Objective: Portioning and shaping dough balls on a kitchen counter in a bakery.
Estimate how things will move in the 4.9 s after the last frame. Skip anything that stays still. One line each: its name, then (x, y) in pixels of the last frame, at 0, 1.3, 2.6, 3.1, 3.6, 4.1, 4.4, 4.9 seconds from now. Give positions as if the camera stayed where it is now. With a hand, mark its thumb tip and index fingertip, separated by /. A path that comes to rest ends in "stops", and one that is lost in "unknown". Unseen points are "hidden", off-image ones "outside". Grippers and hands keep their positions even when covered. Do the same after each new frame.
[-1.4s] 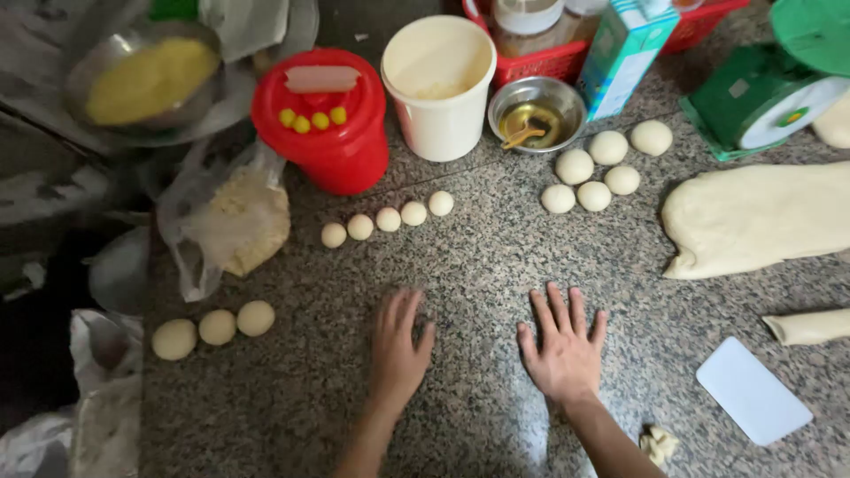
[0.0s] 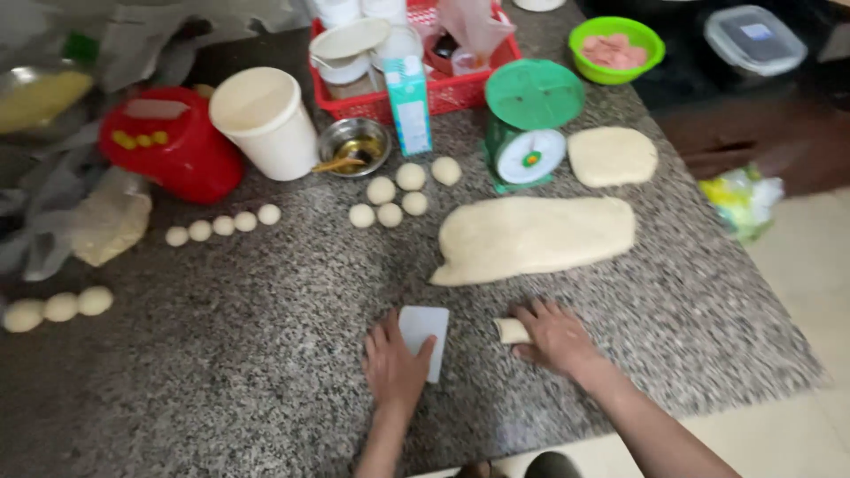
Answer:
white plastic dough scraper: (424, 340) (491, 307) (464, 323) (456, 320) (457, 319) (401, 394) (355, 391) (344, 378)
short strip of dough: (515, 331) (499, 316) (508, 315) stops
small rounded dough piece: hidden (470, 315) (536, 126) (541, 113) (531, 114) (472, 196) (399, 336) hidden
left hand: (434, 336)/(394, 316) (495, 342)/(486, 318) (463, 345)/(450, 336) (458, 350)/(441, 333) (457, 348)/(444, 335) (416, 411)/(389, 404) (371, 409)/(352, 400) (365, 385)/(343, 385)
right hand: (516, 351)/(516, 313) (498, 324)/(492, 316) (540, 145)/(532, 103) (550, 121)/(547, 83) (535, 125)/(540, 91) (476, 206)/(469, 187) (402, 340)/(388, 329) (392, 399)/(360, 384)

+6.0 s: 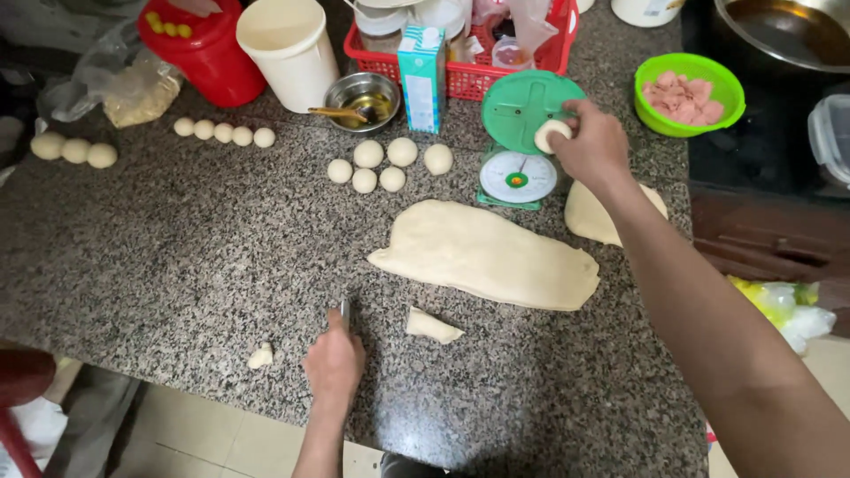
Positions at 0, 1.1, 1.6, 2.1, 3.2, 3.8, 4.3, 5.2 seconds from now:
white plastic dough scraper: (345, 311) (353, 328) (402, 311) (432, 305) (392, 314) (393, 309) (394, 309) (339, 341)
small rounded dough piece: (551, 135) (358, 105) (266, 216) stops
small squarish dough piece: hidden hidden hidden (415, 303) (474, 211) (549, 134) (555, 135) (302, 212)
left hand: (340, 339)/(334, 322) (357, 353)/(341, 332) (404, 337)/(398, 317) (429, 338)/(428, 315) (379, 342)/(378, 324) (379, 338)/(375, 318) (379, 335)/(377, 314) (328, 372)/(324, 350)
right hand: (557, 137)/(570, 109) (344, 90)/(342, 72) (423, 311)/(436, 288) (439, 324)/(441, 317) (467, 228)/(473, 183) (553, 149)/(565, 92) (545, 143)/(562, 123) (390, 264)/(400, 248)

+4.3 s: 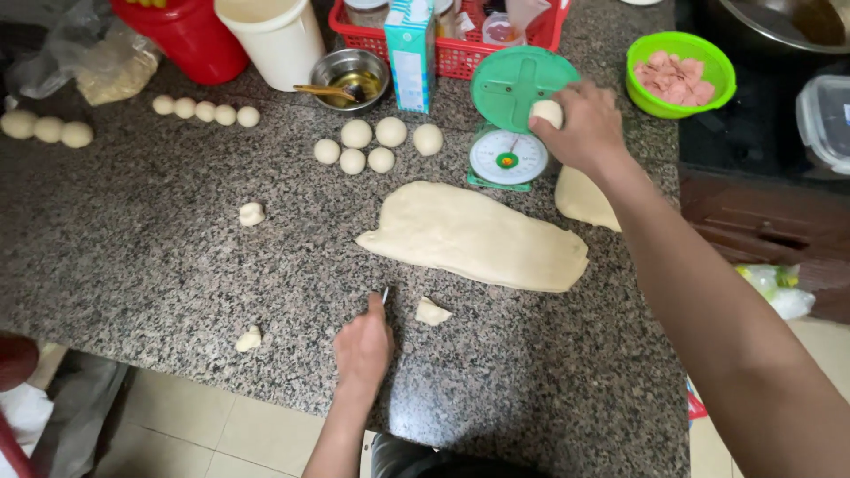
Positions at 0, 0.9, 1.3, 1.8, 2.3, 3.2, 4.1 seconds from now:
white plastic dough scraper: (385, 296) (329, 330) (275, 334) (244, 303) (254, 296) (344, 294) (349, 297)
short strip of dough: (432, 312) (432, 312) (390, 285) (267, 310) (299, 330) (525, 98) (502, 102)
small squarish dough piece: (546, 114) (291, 201) stops
small lumpy dough scrap: (248, 339) (248, 339) (248, 339) (250, 308) (248, 313) (243, 324) (243, 324)
left hand: (371, 323)/(367, 302) (319, 362)/(314, 340) (282, 357)/(265, 341) (254, 323)/(235, 309) (264, 313)/(247, 302) (336, 323)/(327, 304) (342, 328)/(335, 307)
right hand: (536, 122)/(554, 102) (379, 251)/(390, 234) (391, 293)/(394, 281) (276, 321)/(273, 309) (303, 334)/(312, 326) (532, 95)/(547, 88) (503, 115)/(509, 92)

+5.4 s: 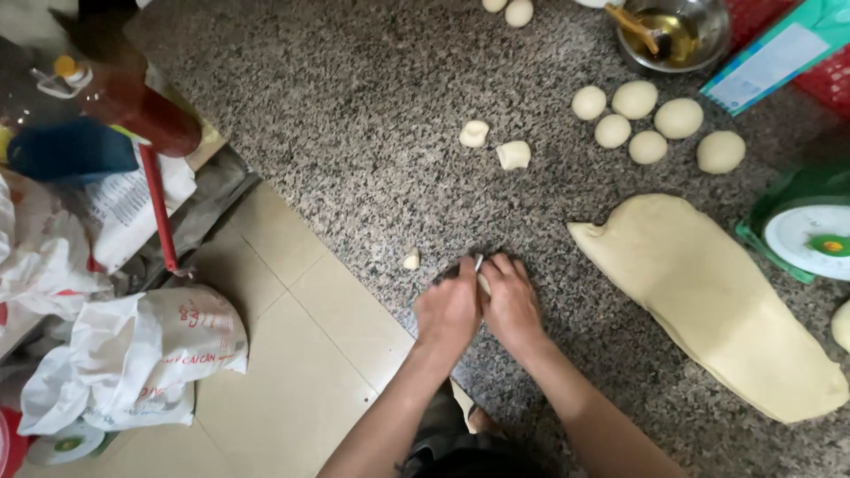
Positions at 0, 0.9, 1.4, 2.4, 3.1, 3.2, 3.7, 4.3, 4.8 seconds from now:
white plastic dough scraper: (478, 264) (483, 306) (569, 334) outside (839, 433) (849, 442) (803, 391) (756, 391) (811, 371)
short strip of dough: (485, 284) (451, 196) stops
long strip of dough: hidden hidden hidden hidden hidden hidden (769, 397) (743, 396) (738, 383)
left hand: (474, 294)/(467, 264) (462, 329)/(467, 302) (555, 349)/(562, 331) (832, 422)/outside (805, 419)/(829, 425) (815, 426)/(844, 433) (783, 373)/(804, 382) (732, 374)/(756, 387) (793, 354)/(828, 351)
right hand: (479, 288)/(480, 277) (480, 170)/(497, 143) (717, 392)/(738, 388) (806, 418)/(836, 431) (803, 423)/(845, 426) (822, 422)/outside (749, 384)/(788, 401) (733, 378)/(764, 400) (748, 395)/(782, 403)

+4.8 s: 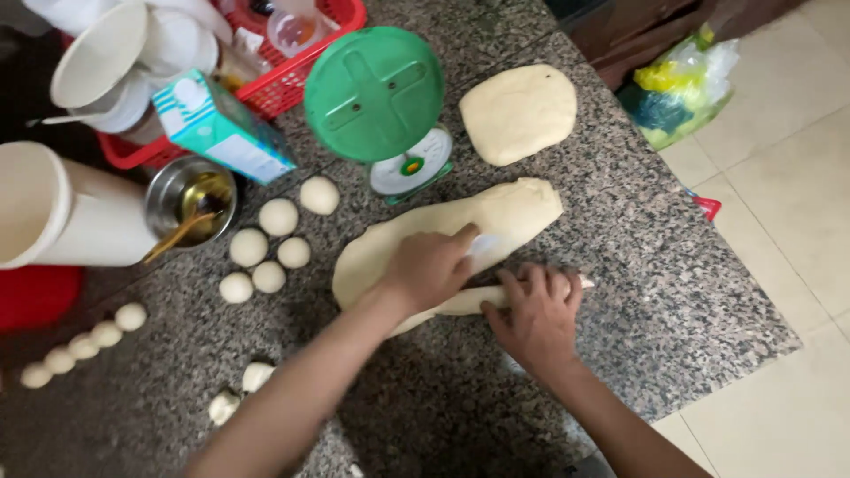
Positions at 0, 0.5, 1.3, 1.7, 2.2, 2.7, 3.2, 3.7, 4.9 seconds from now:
white plastic dough scraper: (483, 246) (452, 266) (401, 300) (395, 310) (389, 321) (412, 391) (396, 430) (406, 408) (420, 363)
long strip of dough: (475, 300) (479, 293) (453, 320) (452, 314) (447, 332) (457, 341) (490, 420) (542, 393) (535, 391)
left hand: (462, 256)/(477, 222) (424, 307)/(447, 295) (379, 301)/(403, 280) (364, 319)/(383, 307) (389, 330)/(379, 315) (419, 375)/(403, 358) (406, 416)/(391, 402) (426, 435)/(406, 416) (424, 392)/(415, 364)
right hand: (486, 299)/(506, 274) (436, 308)/(458, 294) (417, 347)/(430, 311) (398, 354)/(408, 311) (419, 384)/(409, 350) (481, 336)/(473, 300) (554, 372)/(546, 340) (451, 405)/(435, 378) (450, 405)/(436, 384)

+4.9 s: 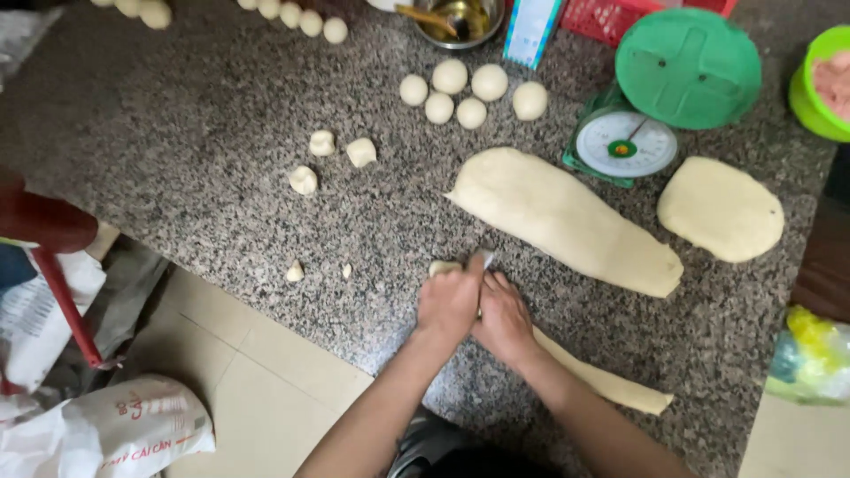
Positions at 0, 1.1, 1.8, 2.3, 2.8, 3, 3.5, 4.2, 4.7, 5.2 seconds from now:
white plastic dough scraper: (487, 260) (443, 275) (445, 276) (426, 294) (438, 291) (478, 277) (495, 288) (457, 328) (460, 283) (454, 275)
long strip of dough: (558, 352) (564, 361) (564, 361) (564, 361) (564, 361) (580, 355) (584, 353) (591, 366) (581, 367) (581, 367)
small tapered dough piece: (444, 270) (722, 94) (716, 90) (507, 51) (354, 188) stops
small dough chunk: hidden hidden hidden hidden hidden hidden (477, 283) (485, 292) (705, 114) (730, 100)
left hand: (473, 280)/(480, 259) (420, 305)/(426, 284) (420, 301)/(426, 286) (406, 323)/(409, 300) (440, 327)/(431, 304) (474, 314)/(469, 289) (486, 326)/(488, 296) (428, 348)/(441, 326) (442, 316)/(439, 284) (434, 305)/(437, 279)
right hand: (468, 311)/(470, 290) (707, 112)/(760, 55) (713, 83)/(737, 88) (509, 70)/(519, 21) (491, 269)/(500, 249) (492, 316)/(503, 283) (498, 309)/(494, 294) (480, 313)/(490, 264) (679, 129)/(718, 72) (716, 107)/(797, 34)

